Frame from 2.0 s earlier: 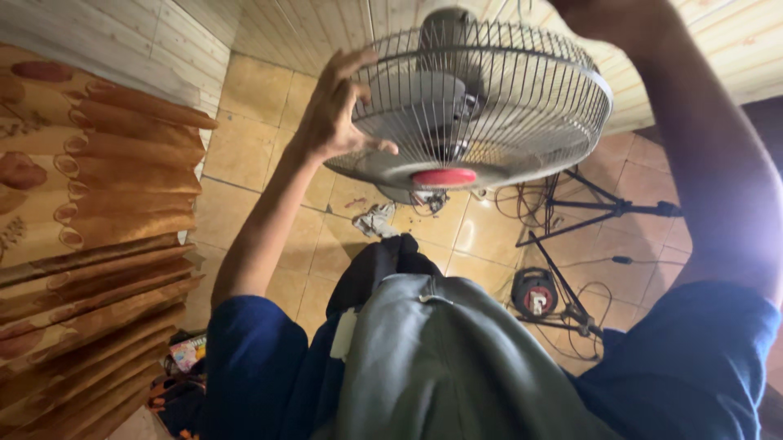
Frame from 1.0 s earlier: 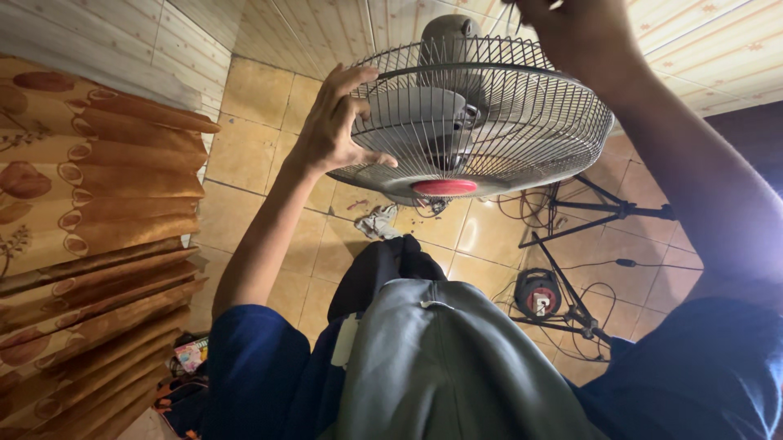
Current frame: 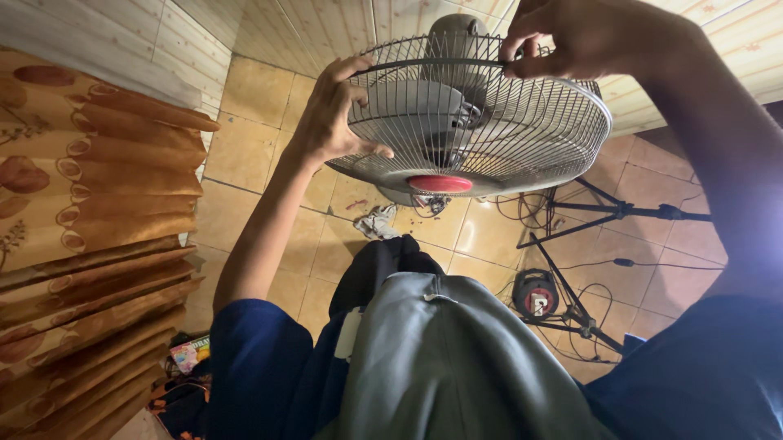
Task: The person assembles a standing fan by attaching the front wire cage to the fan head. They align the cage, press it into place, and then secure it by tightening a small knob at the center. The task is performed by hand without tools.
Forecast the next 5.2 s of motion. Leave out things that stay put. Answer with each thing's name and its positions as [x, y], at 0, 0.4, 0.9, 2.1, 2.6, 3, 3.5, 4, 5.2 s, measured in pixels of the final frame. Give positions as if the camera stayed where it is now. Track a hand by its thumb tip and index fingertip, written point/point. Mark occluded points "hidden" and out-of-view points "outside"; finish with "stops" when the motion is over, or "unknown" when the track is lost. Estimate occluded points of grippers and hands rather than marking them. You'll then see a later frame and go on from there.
front wire fan cage with red hub: [453, 138] [449, 149] [446, 157] hidden [335, 239] stops
left hand: [391, 154]/[362, 99] [400, 151]/[381, 65] [487, 55]/[480, 45] [390, 199]/[389, 197] [354, 136]/[337, 132] [361, 149]/[325, 132] [327, 200]/[298, 183] [330, 244]/[326, 220] [333, 241]/[324, 235]
right hand: [509, 74]/[511, 59] [503, 72]/[505, 61] [508, 60]/[502, 44] [601, 91]/[600, 89] unknown

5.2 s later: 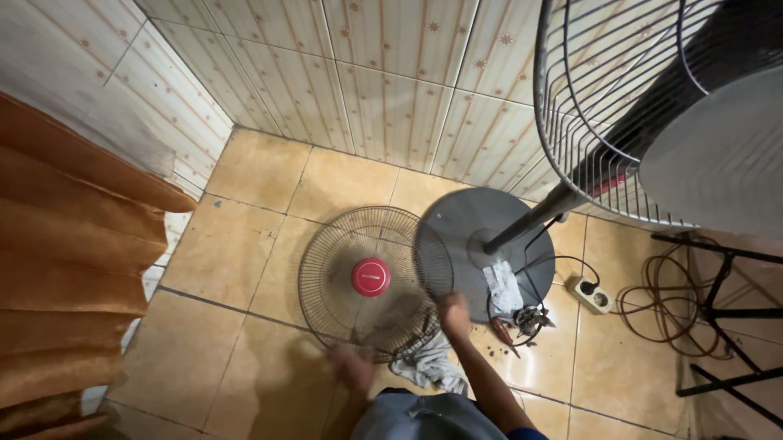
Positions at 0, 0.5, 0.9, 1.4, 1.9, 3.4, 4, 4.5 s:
front wire fan cage with red hub: [372, 279] [359, 274] [323, 298] outside hidden hidden hidden hidden
left hand: [368, 349]/[353, 338] [314, 336]/[327, 345] [257, 332]/[290, 342] [116, 389]/[84, 408] unknown
right hand: [433, 301]/[437, 294] [420, 294]/[440, 292] [413, 338]/[428, 326] [457, 425]/[473, 373] outside outside outside outside

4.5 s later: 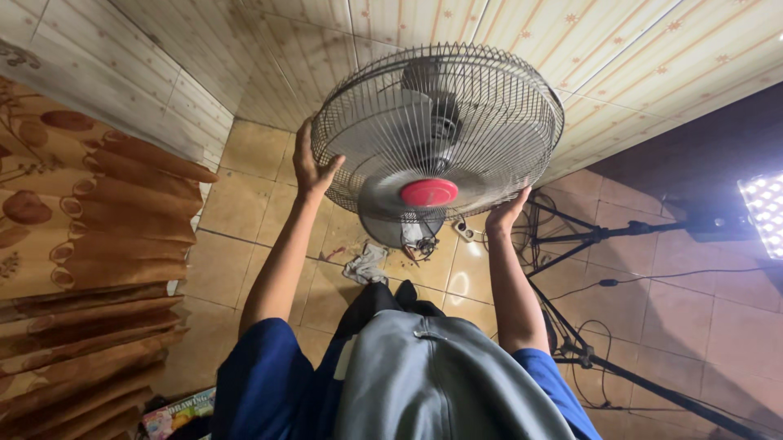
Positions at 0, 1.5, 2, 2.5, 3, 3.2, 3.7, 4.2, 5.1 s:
left hand: [344, 157]/[308, 117] [360, 164]/[314, 115] [357, 164]/[315, 109] [357, 163]/[314, 108] [357, 161]/[313, 108] [358, 161]/[311, 108] [359, 162]/[311, 112] [363, 162]/[315, 114] [367, 162]/[319, 115]
right hand: [534, 186]/[525, 168] [535, 190]/[524, 175] [534, 186]/[532, 172] [501, 89]/[502, 73] [500, 83]/[498, 67] [500, 83]/[500, 66] [498, 74]/[502, 65] [501, 84]/[504, 77] [499, 104]/[500, 102]

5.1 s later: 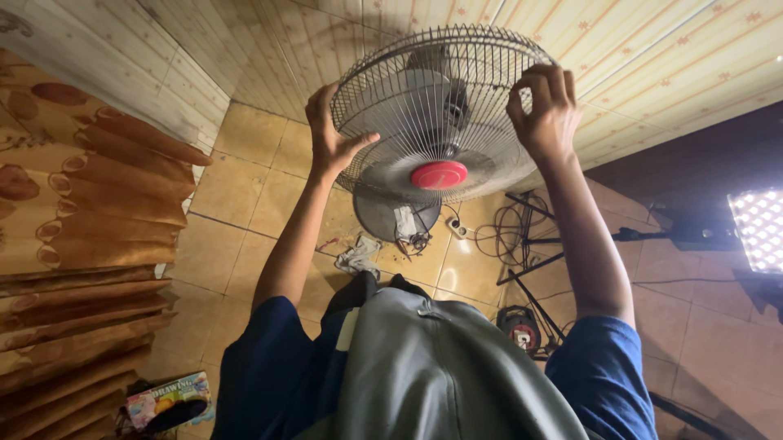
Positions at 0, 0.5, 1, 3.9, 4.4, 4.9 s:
front wire fan cage with red hub: [440, 138] [444, 137] [441, 129] hidden [436, 122] [430, 132]
left hand: [380, 138]/[333, 86] [382, 134]/[341, 83] [457, 30]/[457, 25] unknown

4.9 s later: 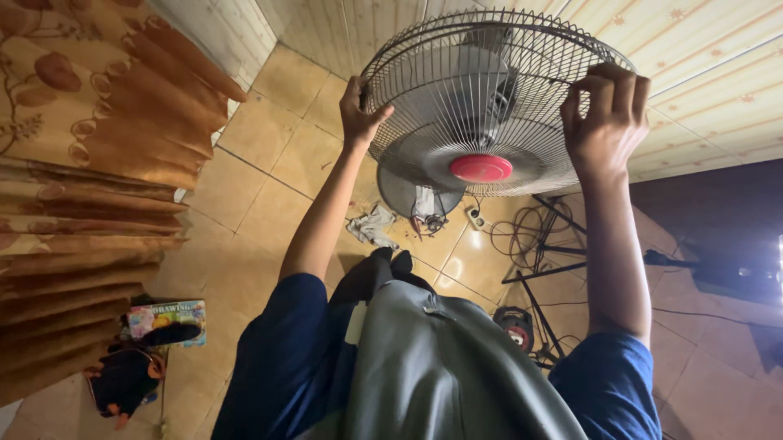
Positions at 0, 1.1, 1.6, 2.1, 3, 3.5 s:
left hand: [393, 106]/[372, 88] [388, 102]/[370, 83] [389, 100]/[370, 85] [390, 104]/[371, 86] [370, 79]/[364, 102] [367, 77]/[365, 83]
right hand: [587, 82]/[587, 85] [593, 48]/[589, 39] [584, 48]/[582, 40] [594, 61]/[593, 51] [597, 71]/[603, 53] [592, 60]/[591, 43]

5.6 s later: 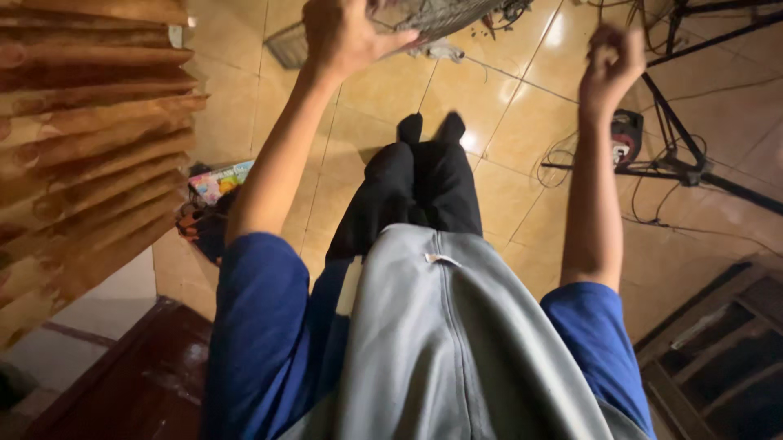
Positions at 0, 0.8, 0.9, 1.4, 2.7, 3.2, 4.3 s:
front wire fan cage with red hub: [398, 22] [353, 8] [355, 5] outside outside [387, 34] [405, 44]
small wire tie: hidden [514, 95] [514, 95] [514, 95] [529, 74] outside hidden
left hand: [404, 36]/outside [353, 19]/outside [340, 23]/[306, 0] [357, 22]/outside [351, 29]/[316, 2] [375, 61]/[344, 27] outside
right hand: [602, 37]/[598, 34] [523, 88]/[528, 83] [524, 86]/[528, 82] [537, 68]/[540, 72] [543, 67]/[546, 68] outside outside

